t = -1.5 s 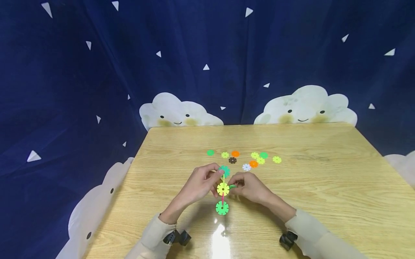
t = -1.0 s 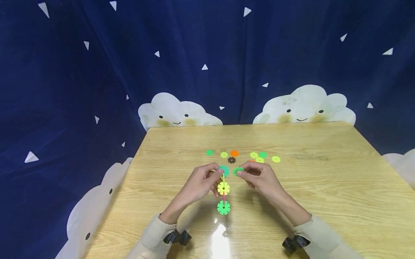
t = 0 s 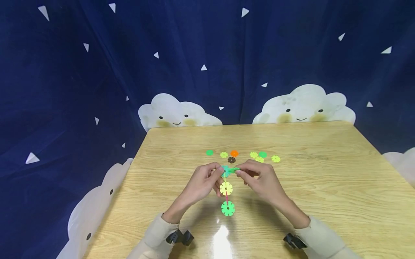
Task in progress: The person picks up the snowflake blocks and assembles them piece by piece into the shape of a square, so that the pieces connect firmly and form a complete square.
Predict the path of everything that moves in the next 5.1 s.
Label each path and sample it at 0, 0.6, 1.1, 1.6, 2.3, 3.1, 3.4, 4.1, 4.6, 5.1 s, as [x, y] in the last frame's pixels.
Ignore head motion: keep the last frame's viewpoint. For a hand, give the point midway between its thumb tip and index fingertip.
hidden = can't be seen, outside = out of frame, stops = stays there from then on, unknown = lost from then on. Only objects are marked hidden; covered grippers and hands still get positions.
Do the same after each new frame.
multicolored snowflake block assembly: [226, 189] [226, 189] [227, 188] [225, 187] [224, 192] [217, 189] [217, 189] [217, 187] stops
green snowflake block: [233, 170] [232, 172] [233, 170] [232, 169] [231, 171] [224, 171] [224, 172] [224, 170] stops
right hand: [236, 172] [236, 174] [236, 172] [235, 173] [232, 175] [270, 151] [278, 152] [276, 157] [274, 161] [267, 160]

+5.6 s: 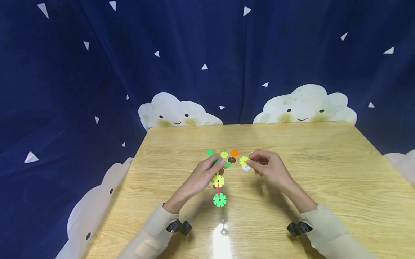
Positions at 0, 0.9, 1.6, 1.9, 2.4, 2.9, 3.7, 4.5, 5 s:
multicolored snowflake block assembly: [218, 181] [219, 183] [217, 187] [217, 187] [223, 189] [228, 195] [225, 198] stops
green snowflake block: [227, 165] [227, 165] [227, 169] [226, 171] [225, 175] [224, 179] stops
yellow snowflake block: [244, 161] [235, 166] [231, 170] [230, 170] [234, 170] [231, 173] [229, 175] stops
left hand: [226, 164] [227, 166] [227, 169] [228, 169] [231, 170] [232, 172] [231, 175] stops
right hand: [249, 162] [240, 166] [237, 170] [237, 170] [240, 169] [236, 170] [252, 155] [253, 161] [247, 167]

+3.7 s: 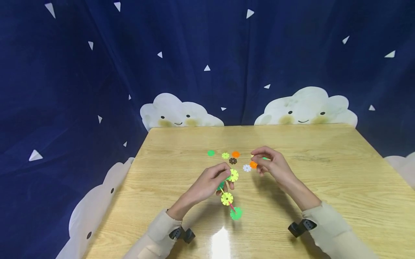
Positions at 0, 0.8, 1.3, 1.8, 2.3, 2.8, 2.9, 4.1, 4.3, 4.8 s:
right hand: [253, 156] [254, 162] [248, 168] [249, 171] [245, 177] [245, 169] [247, 167] [243, 172] stops

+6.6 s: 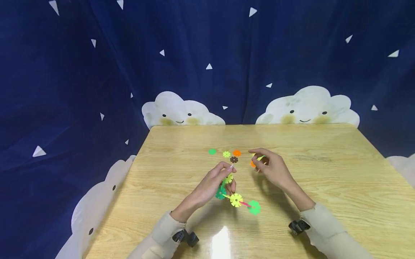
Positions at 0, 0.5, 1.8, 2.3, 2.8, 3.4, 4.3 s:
multicolored snowflake block assembly: [236, 200] [233, 196] [235, 199] [235, 199] [234, 200] [231, 202] [227, 205]
orange snowflake block: [254, 164] [254, 164] [251, 174] [243, 167] [240, 163] [240, 164] [239, 169]
right hand: [252, 157] [257, 163] [252, 174] [244, 166] [244, 161] [243, 163] [242, 168]

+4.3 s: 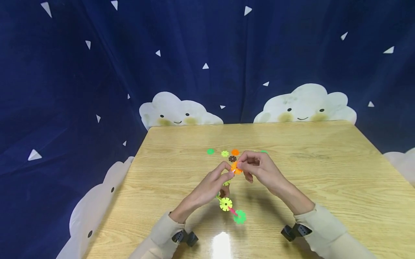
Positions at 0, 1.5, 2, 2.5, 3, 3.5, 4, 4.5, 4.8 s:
multicolored snowflake block assembly: [226, 204] [236, 204] stops
white snowflake block: [233, 172] [227, 173] [226, 173] [226, 173] [227, 173] [227, 174] [226, 174] stops
orange snowflake block: [237, 168] [229, 166] [229, 166] [230, 166] [230, 167] [231, 167] [230, 167] [228, 167] [226, 166]
yellow snowflake block: [259, 159] [259, 159] [259, 159] [261, 159] [262, 164] [264, 166] [249, 173] [240, 170] [240, 166]
left hand: [234, 174] [231, 167] [230, 167] [230, 167] [230, 167] [231, 168] [230, 168] [228, 168] [227, 167]
right hand: [239, 167] [256, 149] [265, 154] [261, 160] [261, 165] [262, 169] [249, 173] [244, 170] [244, 168]

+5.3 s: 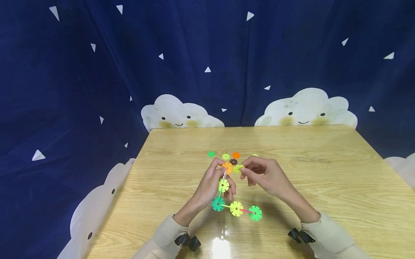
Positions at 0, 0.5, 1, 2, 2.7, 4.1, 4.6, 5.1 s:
multicolored snowflake block assembly: [237, 209] [237, 208] [238, 209] [244, 206] [246, 207] stops
green snowflake block: [220, 194] [220, 194] [222, 196] [228, 198] stops
green snowflake block: [263, 159] [263, 159] [263, 159] [263, 159] hidden [262, 162] [262, 165] [256, 166]
right hand: [243, 171] [240, 174] [240, 174] [238, 173] [247, 162] [262, 163] [262, 165] [256, 167]

